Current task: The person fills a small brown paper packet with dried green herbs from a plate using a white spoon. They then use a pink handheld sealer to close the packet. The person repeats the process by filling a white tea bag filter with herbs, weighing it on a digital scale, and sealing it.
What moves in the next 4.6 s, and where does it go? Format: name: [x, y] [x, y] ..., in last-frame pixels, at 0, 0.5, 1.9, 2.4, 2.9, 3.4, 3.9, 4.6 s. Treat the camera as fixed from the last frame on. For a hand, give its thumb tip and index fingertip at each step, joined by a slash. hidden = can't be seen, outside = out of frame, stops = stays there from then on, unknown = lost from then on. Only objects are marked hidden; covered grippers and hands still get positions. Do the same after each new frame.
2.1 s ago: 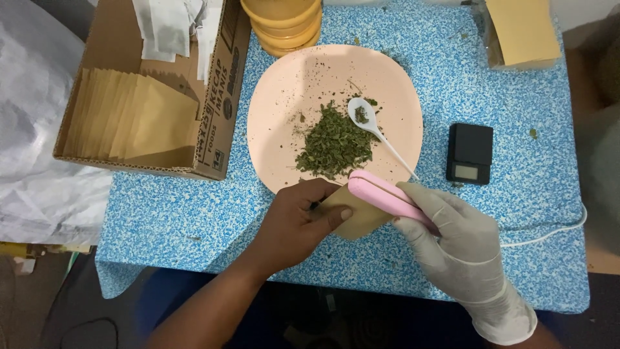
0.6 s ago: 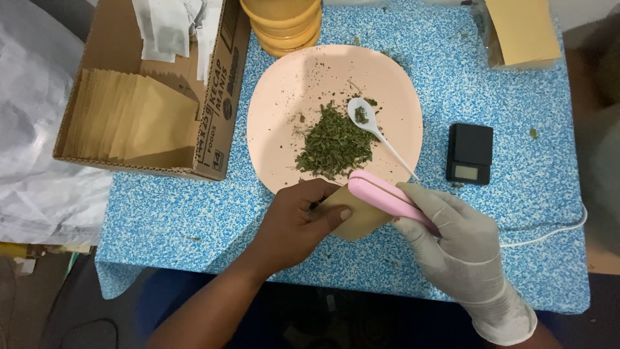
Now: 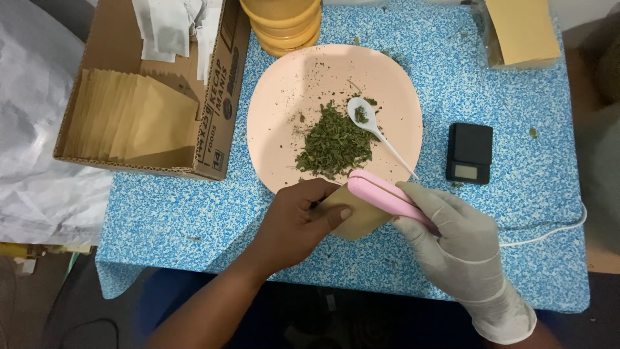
pink handheld heat sealer: [394, 200] [395, 200] [394, 200] [394, 200] [394, 200] [393, 201] [496, 134] [527, 131]
small brown paper packet: [357, 210] [358, 210] [357, 210] [357, 210] [357, 210] [357, 210] [361, 204] [348, 191]
left hand: [347, 207]/[350, 202] [346, 207]/[352, 200] [346, 208]/[352, 197] [347, 207]/[353, 199] [347, 207]/[352, 197] [347, 207]/[352, 200] [345, 205]/[352, 193] [333, 189]/[333, 177]
right hand: [399, 219]/[404, 185] [399, 219]/[404, 185] [398, 219]/[403, 186] [399, 220]/[403, 186] [398, 219]/[403, 186] [399, 219]/[402, 186] [472, 134]/[476, 141] [518, 137]/[541, 131]

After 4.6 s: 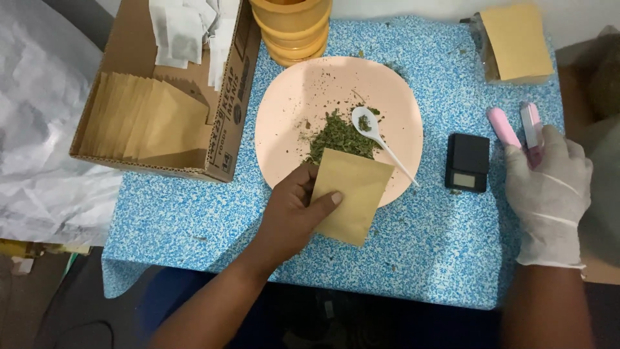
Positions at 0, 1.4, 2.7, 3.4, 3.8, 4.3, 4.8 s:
small brown paper packet: [351, 196] [290, 154] [154, 120] [164, 121] stops
left hand: [337, 193]/[337, 182] [240, 165]/[240, 155] [150, 142]/[148, 121] [122, 111]/[119, 104] [157, 25]/[156, 9] [162, 18]/[177, 14] [151, 3]/outside
right hand: [513, 149]/[534, 144] [394, 200]/[399, 176] [386, 204]/[387, 178] [387, 204]/[385, 182] unknown

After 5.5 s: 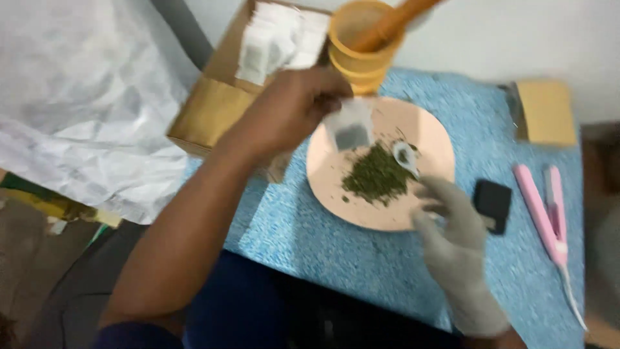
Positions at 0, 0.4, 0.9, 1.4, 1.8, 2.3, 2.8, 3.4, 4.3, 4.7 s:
white tea bag filter with herbs: [350, 126] [383, 168] [349, 163] [348, 169] [351, 171] [355, 173] [357, 173] [373, 174] stops
white plastic spoon: [412, 168] [412, 168] [412, 168] [409, 169] [408, 167] [396, 165] [393, 178] [408, 182] stops
left hand: [339, 103]/[350, 94] [371, 165]/[369, 141] [346, 163]/[350, 153] [339, 158]/[344, 158] [337, 161]/[341, 163] [343, 166]/[348, 167] [345, 167]/[353, 163] [354, 183]/[361, 150] [353, 170]/[360, 158] [352, 168]/[361, 159]
right hand: [414, 207]/[424, 178] [383, 185]/[395, 162] [411, 175]/[419, 160] [414, 186]/[427, 184] [425, 182]/[432, 176] [423, 184]/[426, 176] [418, 190]/[425, 181] [429, 191]/[435, 182] [427, 195]/[429, 185] [423, 196]/[425, 186]

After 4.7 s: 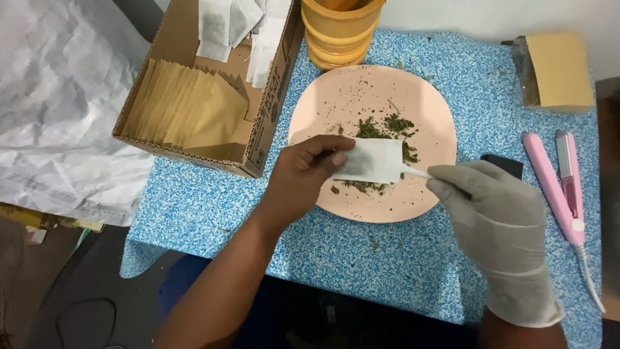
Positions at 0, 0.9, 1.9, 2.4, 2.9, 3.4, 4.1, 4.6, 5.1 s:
white tea bag filter with herbs: [368, 160] [369, 168] [363, 165] [363, 169] [360, 174] [359, 176] [357, 176] [352, 162] [357, 154]
white plastic spoon: [407, 170] [404, 178] [401, 174] [400, 178] [396, 180] [397, 180] [391, 180] [400, 172] [421, 151]
left hand: [343, 157]/[353, 145] [346, 161]/[352, 149] [340, 153]/[347, 150] [340, 152]/[348, 147] [340, 152]/[348, 148] [339, 150]/[349, 148] [341, 151]/[351, 149] [330, 144]/[339, 144] [331, 146]/[336, 139]
right hand: [429, 184]/[431, 172] [429, 188]/[428, 177] [424, 184]/[420, 173] [417, 187]/[414, 175] [417, 188]/[412, 179] [419, 188]/[414, 177] [413, 187]/[407, 176] [435, 181]/[431, 169] [459, 169]/[459, 154]

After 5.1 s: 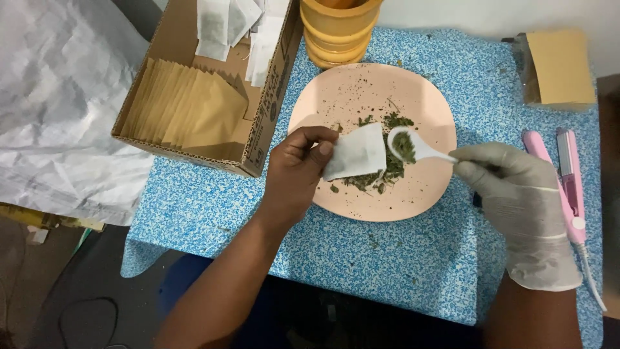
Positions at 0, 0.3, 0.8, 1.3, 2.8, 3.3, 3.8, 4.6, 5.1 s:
white tea bag filter with herbs: [356, 152] [348, 136] [345, 142] [368, 159] [358, 156] [352, 158] [361, 162] [378, 165] [382, 169]
white plastic spoon: [420, 149] [415, 137] [412, 137] [397, 140] [401, 143] [415, 127] [414, 148] [423, 167] [424, 177]
left hand: [330, 145]/[335, 137] [332, 151]/[329, 122] [336, 153]/[333, 132] [356, 165]/[357, 154] [349, 160]/[350, 154] [343, 155]/[344, 150] [343, 160]/[348, 163] [361, 179]/[364, 137] [357, 171]/[353, 154]
right hand: [458, 167]/[458, 151] [452, 155]/[453, 144] [442, 157]/[443, 147] [401, 176]/[401, 163] [414, 164]/[425, 167] [445, 152]/[445, 146] [457, 171]/[467, 159] [455, 181]/[457, 169] [447, 189]/[447, 176]

